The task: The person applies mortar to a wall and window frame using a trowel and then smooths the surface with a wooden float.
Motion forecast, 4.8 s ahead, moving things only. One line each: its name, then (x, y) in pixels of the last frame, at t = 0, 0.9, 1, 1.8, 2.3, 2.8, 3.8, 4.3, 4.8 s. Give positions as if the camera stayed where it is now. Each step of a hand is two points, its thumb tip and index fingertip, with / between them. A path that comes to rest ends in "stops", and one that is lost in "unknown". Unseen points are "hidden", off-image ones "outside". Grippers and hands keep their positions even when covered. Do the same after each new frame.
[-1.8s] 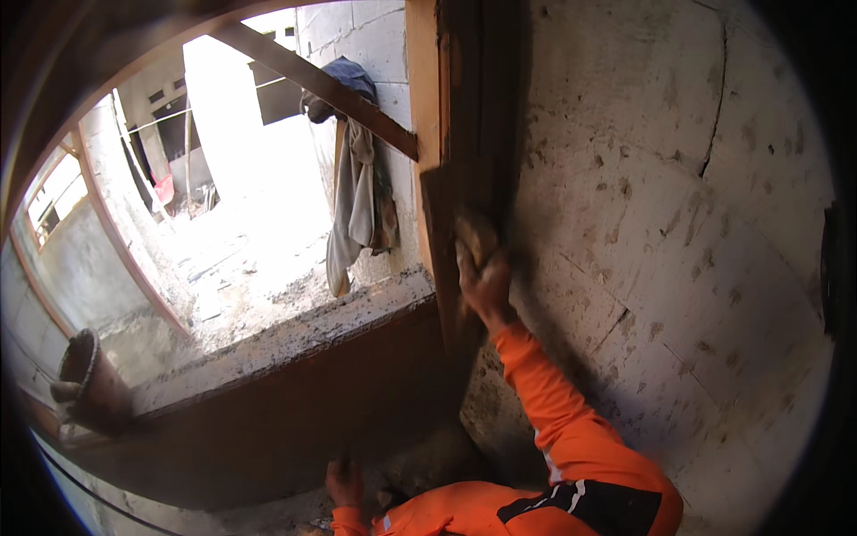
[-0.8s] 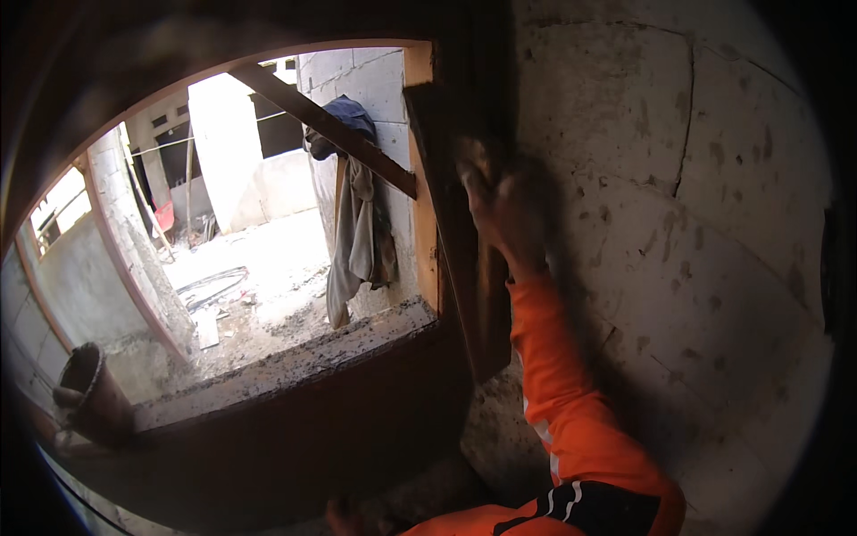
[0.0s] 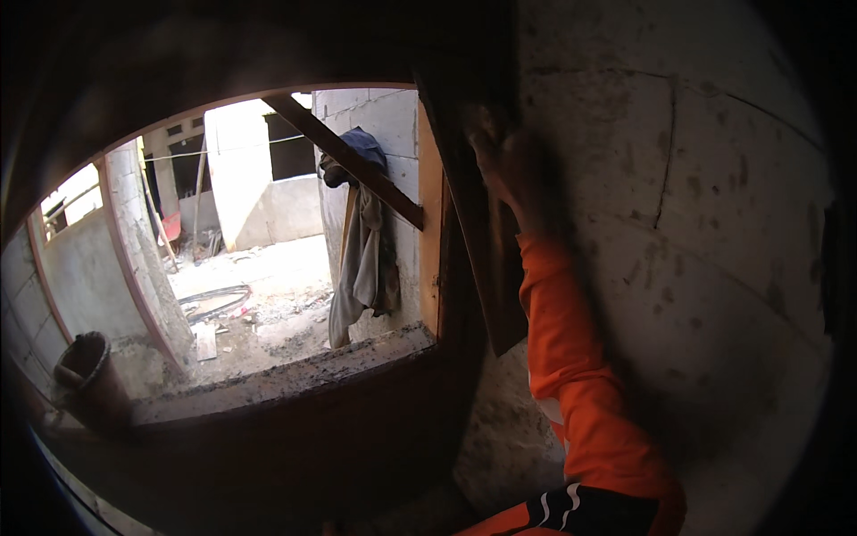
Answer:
wooden plastering float: (475, 181) (427, 362) (422, 390) (326, 443) (319, 415) (400, 372) (483, 367) (463, 345) (462, 382)
small grey lump of mortar: hidden (433, 394) (468, 384) (458, 435) (501, 262) (456, 339) (358, 475) (354, 480) (355, 486)
left hand: (348, 520)/(341, 517) (455, 423)/(441, 392) (447, 434)/(428, 409) (356, 473)/(327, 447) (357, 454)/(331, 432) (437, 429)/(408, 398) (370, 474)/(364, 456) (365, 479)/(360, 462) (365, 487)/(362, 472)
right hand: (475, 140)/(485, 132) (428, 384)/(440, 368) (445, 377)/(456, 366) (467, 409)/(463, 421) (532, 326)/(531, 316) (424, 444)/(431, 418) (478, 383)/(490, 367) (459, 362)/(476, 347) (459, 395)/(469, 381)

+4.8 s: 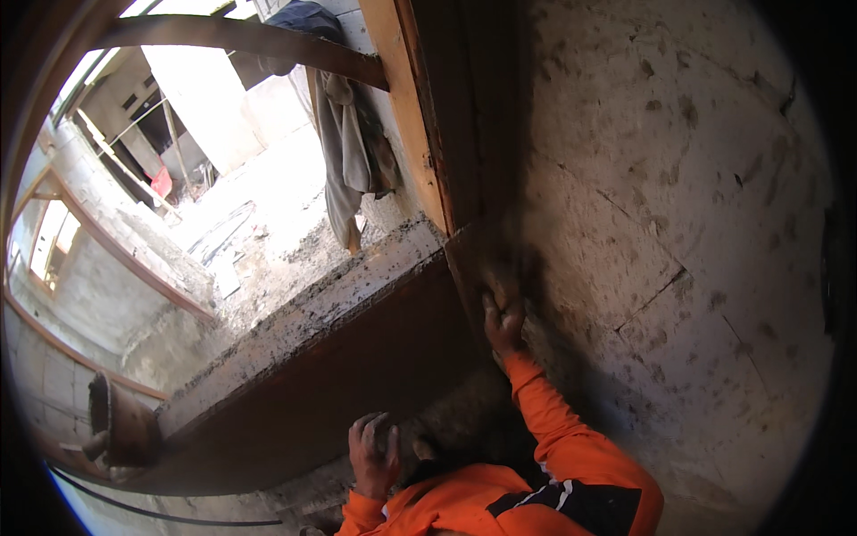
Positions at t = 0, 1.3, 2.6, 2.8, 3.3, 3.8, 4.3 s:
wooden plastering float: (487, 279) (541, 238) (530, 74) (519, 70) (525, 58) (507, 3) (581, 125)
small grey lump of mortar: (382, 434) (376, 408) (250, 358) (248, 362) (251, 356) stops
left hand: (393, 431)/(386, 417) (390, 401)/(389, 393) (251, 345)/(240, 338) (250, 351)/(238, 342) (252, 347)/(241, 339) (253, 348)/(242, 341) (250, 341)/(242, 336)
right hand: (486, 297)/(495, 277) (539, 260)/(549, 252) (484, 27)/(500, 43) (472, 45)/(488, 61) (471, 8)/(493, 44) outside (587, 153)/(587, 138)

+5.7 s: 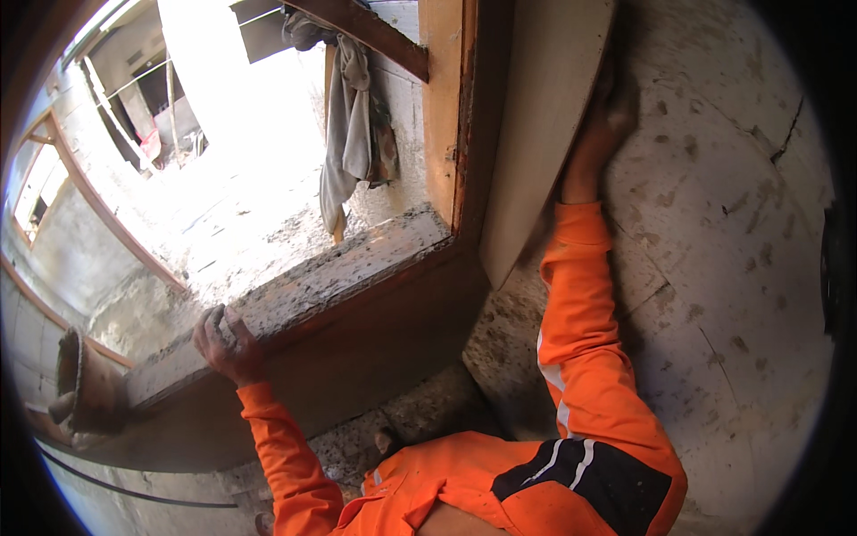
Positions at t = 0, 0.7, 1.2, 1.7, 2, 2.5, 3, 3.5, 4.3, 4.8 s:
wooden plastering float: (545, 114) (524, 106) (561, 99) (573, 102) (562, 102) (562, 52) (613, 71) (442, 186) (503, 11) (473, 322)
small grey lump of mortar: (225, 327) (224, 330) (226, 329) (229, 328) (233, 327) (232, 329) (225, 333) (220, 328) (212, 325) (209, 320)
right hand: (607, 74)/(612, 59) (564, 91)/(569, 80) (594, 85)/(581, 77) (593, 83)/(580, 86) (584, 95)/(573, 97) (578, 40)/(569, 44) (620, 68)/(610, 67) (448, 212)/(465, 192) (502, 88)/(508, 56) (465, 353)/(471, 340)

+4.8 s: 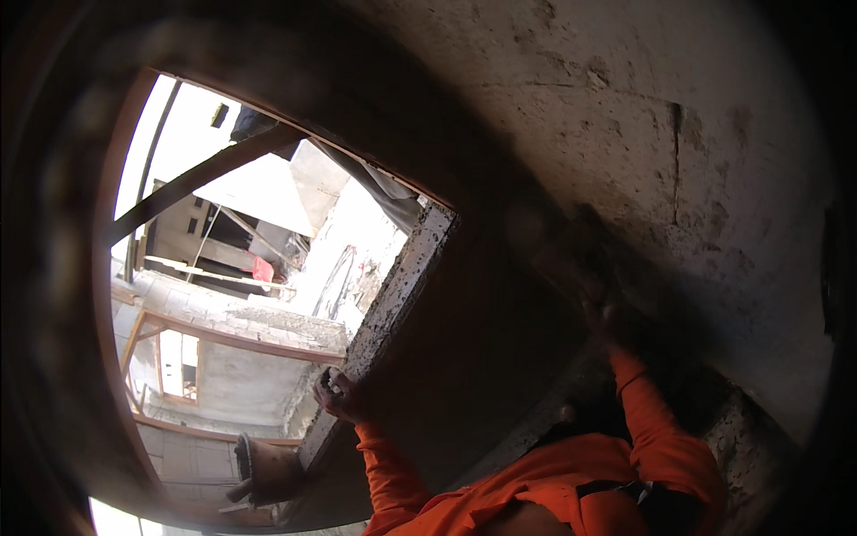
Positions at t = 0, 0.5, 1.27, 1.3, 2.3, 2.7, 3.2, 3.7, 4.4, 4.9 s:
wooden plastering float: (573, 265) (558, 295) (494, 152) (495, 153) (565, 221) (535, 209) (536, 212) (526, 194) (531, 196) (524, 190)
right hand: (580, 301)/(582, 284) (559, 314)/(569, 294) (476, 211)/(514, 179) (478, 212)/(515, 179) (535, 270)/(553, 246) (509, 259)/(524, 235) (509, 257)/(521, 228) (505, 248)/(515, 225) (503, 250)/(513, 213) (500, 244)/(511, 216)

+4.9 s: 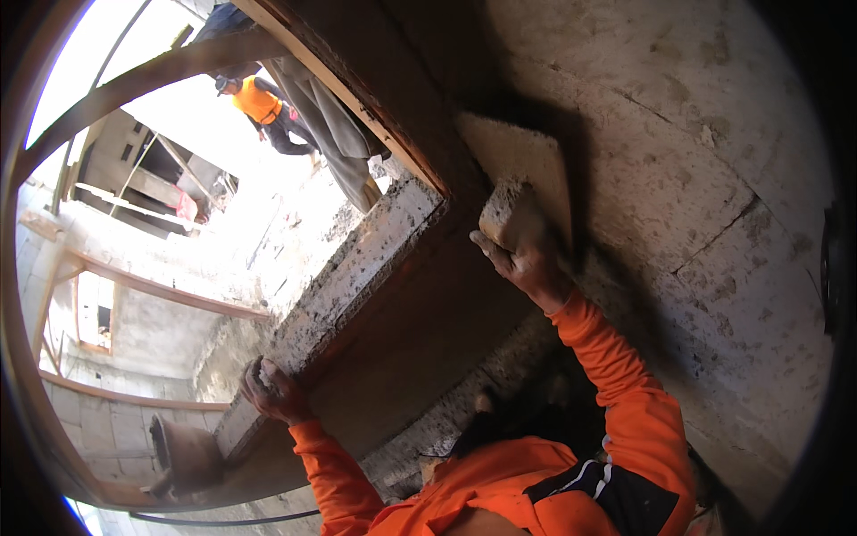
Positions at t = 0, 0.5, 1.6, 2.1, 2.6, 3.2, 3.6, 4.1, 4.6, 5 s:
wooden plastering float: (521, 190) (512, 167) (541, 239) (534, 245) (479, 273) (484, 259) (454, 212) (390, 109) outside (299, 89)
left hand: (264, 363)/(258, 361) (266, 365)/(259, 361) (264, 364)/(256, 360) (259, 367)/(254, 362) (259, 368)/(255, 362) (263, 368)/(256, 362) (268, 365)/(261, 362) (279, 363)/(268, 360) (281, 363)/(272, 360) (278, 371)/(267, 367)
right hand: (478, 242)/(498, 214) (466, 232)/(488, 195) (504, 288)/(522, 261) (498, 289)/(512, 263) (491, 307)/(505, 281) (497, 291)/(506, 265) (474, 244)/(478, 214) (385, 68)/(399, 55) unknown

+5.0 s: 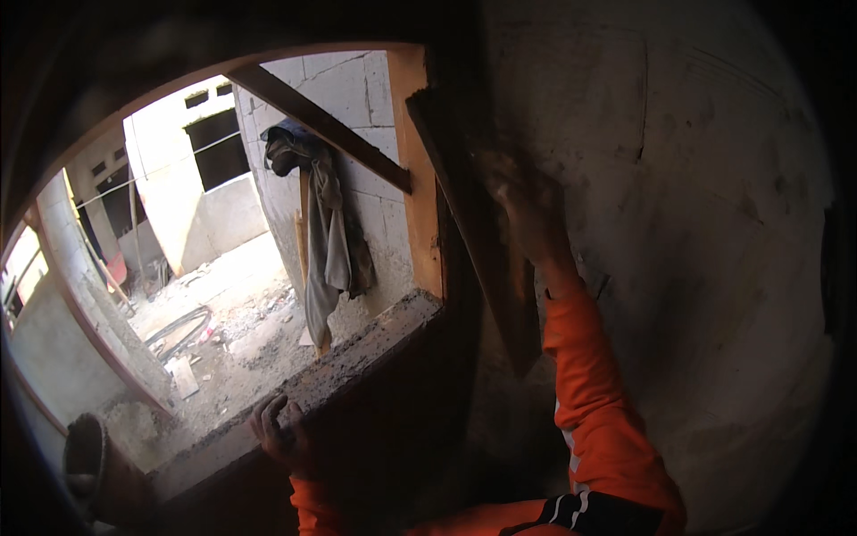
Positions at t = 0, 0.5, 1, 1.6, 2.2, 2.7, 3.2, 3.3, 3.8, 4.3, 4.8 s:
wooden plastering float: (479, 214) (461, 394) (480, 455) (420, 485) (383, 471) (493, 313) (478, 279) (482, 334) (480, 243) (495, 433) (402, 521)
left hand: (292, 408)/(283, 401) (465, 419)/(460, 408) (452, 481)/(458, 454) (411, 506)/(408, 490) (384, 487)/(379, 478) (494, 365)/(476, 339) (407, 530)/(394, 526) outside/(387, 534) (404, 483)/(393, 474) outside outside
right hand: (495, 179)/(488, 162) (489, 416)/(488, 402) (497, 419)/(489, 429) (564, 328)/(550, 343) (504, 408)/(505, 402) (500, 332)/(506, 313) (484, 278)/(488, 265) (482, 331)/(484, 319) (488, 200)/(495, 189) (495, 438)/(497, 430) (423, 521)/(415, 513)

